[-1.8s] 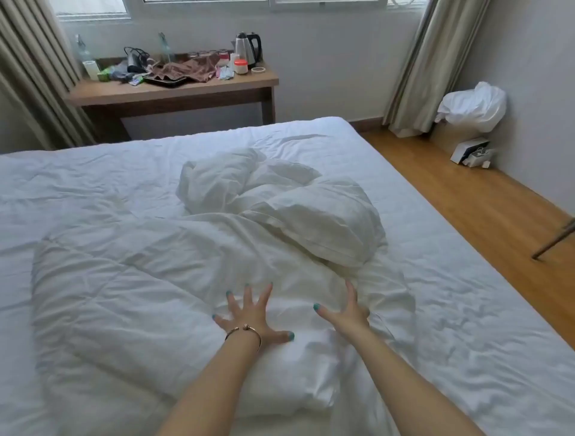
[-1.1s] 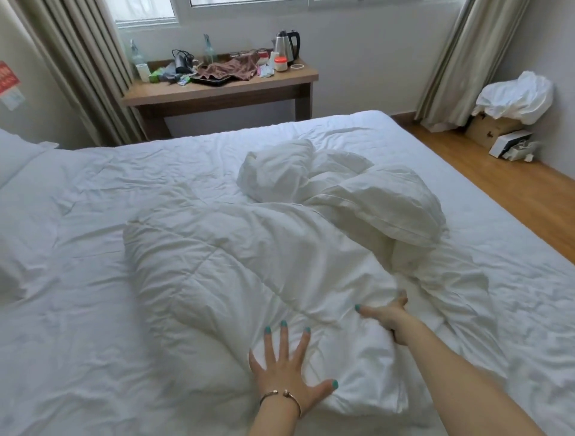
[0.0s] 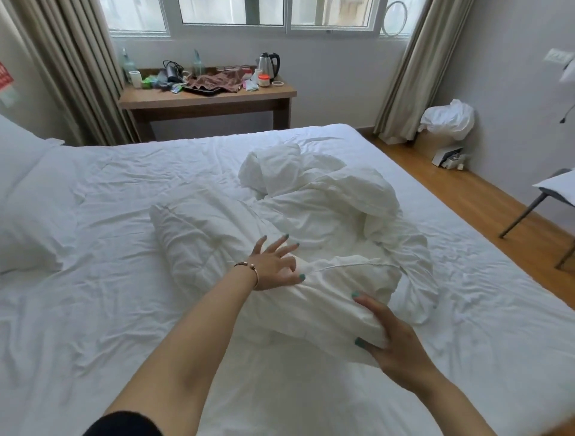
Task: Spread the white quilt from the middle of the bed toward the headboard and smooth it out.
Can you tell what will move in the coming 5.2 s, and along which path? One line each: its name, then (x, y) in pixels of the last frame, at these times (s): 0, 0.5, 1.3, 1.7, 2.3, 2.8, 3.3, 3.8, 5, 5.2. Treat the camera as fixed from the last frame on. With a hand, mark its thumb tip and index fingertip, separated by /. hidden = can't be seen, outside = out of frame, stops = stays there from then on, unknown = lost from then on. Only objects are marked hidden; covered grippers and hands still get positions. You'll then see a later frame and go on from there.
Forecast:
white quilt: (296, 247) (286, 250) (271, 277) (74, 364) (52, 422) outside outside outside (95, 382) (122, 357)
left hand: (303, 276)/(293, 274) (329, 301)/(319, 282) (228, 325)/(237, 284) outside outside outside outside outside outside outside/(92, 424)
right hand: (355, 342)/(352, 300) (340, 338)/(402, 280) (299, 355)/(296, 311) outside outside outside outside outside outside (162, 417)/(166, 381)

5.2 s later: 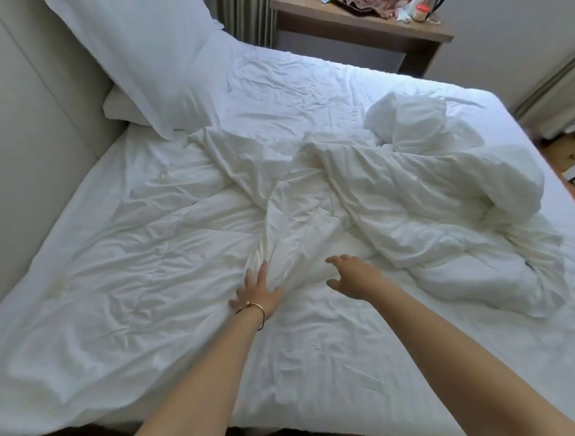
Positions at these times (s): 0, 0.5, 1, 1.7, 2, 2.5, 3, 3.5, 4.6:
white quilt: (296, 225) (322, 216) (324, 214) (364, 250) (381, 278) (407, 272) (419, 305) (459, 305) (517, 269)
left hand: (279, 287)/(264, 263) (308, 231)/(289, 216) (323, 228)/(303, 215) (391, 380)/(382, 350) outside/(405, 404) (419, 369)/(411, 326) outside/(502, 423) outside outside
right hand: (328, 279)/(326, 257) (362, 236)/(367, 205) (371, 243)/(378, 202) (493, 353)/(460, 327) outside/(520, 402) outside/(509, 388) (568, 414)/(529, 401) outside outside

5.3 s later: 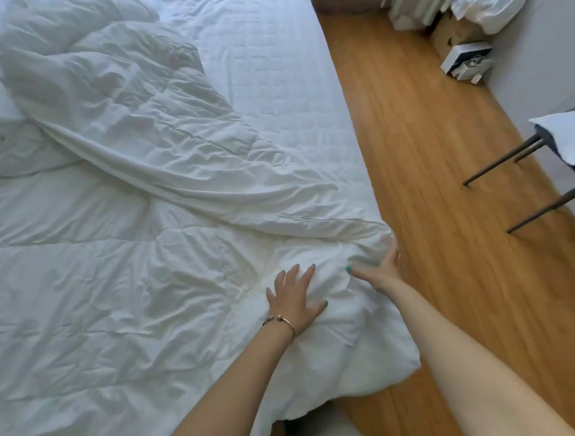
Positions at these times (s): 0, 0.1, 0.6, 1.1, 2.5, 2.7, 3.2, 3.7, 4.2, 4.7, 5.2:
white quilt: (157, 234) (189, 234) (235, 238) (266, 254) (146, 284) (55, 302) (92, 229) (92, 229) outside outside outside
left hand: (325, 299)/(310, 263) (336, 287)/(312, 259) (391, 256)/(366, 220) (395, 301)/(378, 258) (195, 400)/(192, 360) outside outside outside outside outside outside
right hand: (344, 268)/(393, 236) (359, 260)/(405, 241) (389, 292)/(387, 262) (403, 347)/(398, 303) (297, 378)/(286, 345) (189, 418)/(187, 381) outside outside outside outside outside

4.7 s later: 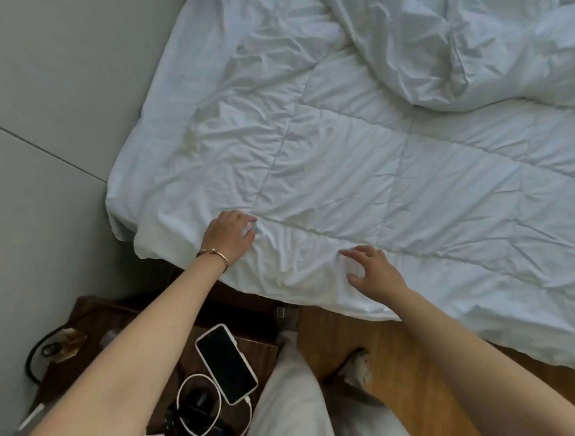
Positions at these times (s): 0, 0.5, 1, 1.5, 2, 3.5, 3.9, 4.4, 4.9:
white quilt: (377, 166) (348, 163) (364, 174) (430, 181) (479, 206) outside stops
left hand: (253, 228)/(254, 218) (184, 193)/(163, 164) (265, 212)/(244, 187) (447, 337)/(462, 310) (532, 341)/(508, 337) outside outside outside outside
right hand: (348, 274)/(340, 251) (304, 262)/(298, 232) (368, 288)/(374, 251) (489, 344)/(476, 313) (556, 341)/(547, 324) outside outside outside outside

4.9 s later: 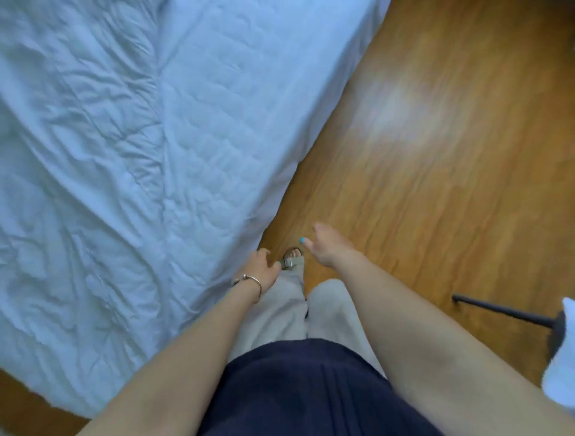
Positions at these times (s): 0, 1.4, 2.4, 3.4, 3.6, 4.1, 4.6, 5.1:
white quilt: (76, 198) outside (109, 59) outside outside outside outside outside
left hand: (278, 262)/(269, 255) (65, 82)/(26, 108) (255, 52)/(259, 78) outside outside outside outside outside
right hand: (303, 237)/(314, 228) (63, 79)/(40, 57) (281, 33)/(259, 47) outside outside outside outside outside

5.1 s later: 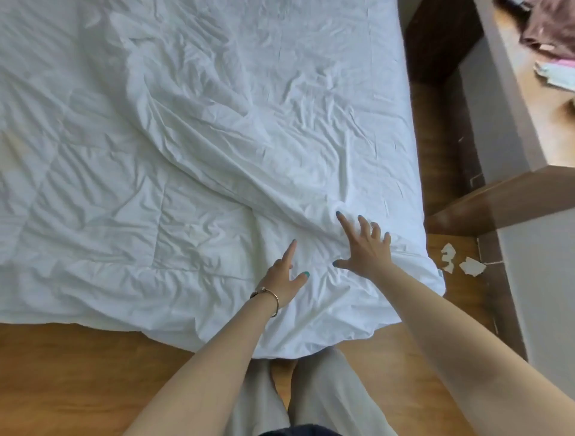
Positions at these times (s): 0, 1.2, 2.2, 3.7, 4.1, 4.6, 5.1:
white quilt: (166, 198) (287, 186) (106, 221) (106, 221) (244, 153) (296, 130) (314, 101)
left hand: (308, 271)/(294, 239) (430, 249)/(405, 227) (473, 236)/(460, 236) (336, 144)/(318, 167) (343, 140)/(319, 161) (391, 104)/(368, 121) (431, 116)/(399, 136)
right hand: (332, 264)/(341, 212) (435, 250)/(434, 222) (491, 227)/(471, 215) (315, 121)/(291, 137) (304, 126)/(274, 145) (343, 92)/(328, 96) (395, 86)/(380, 99)

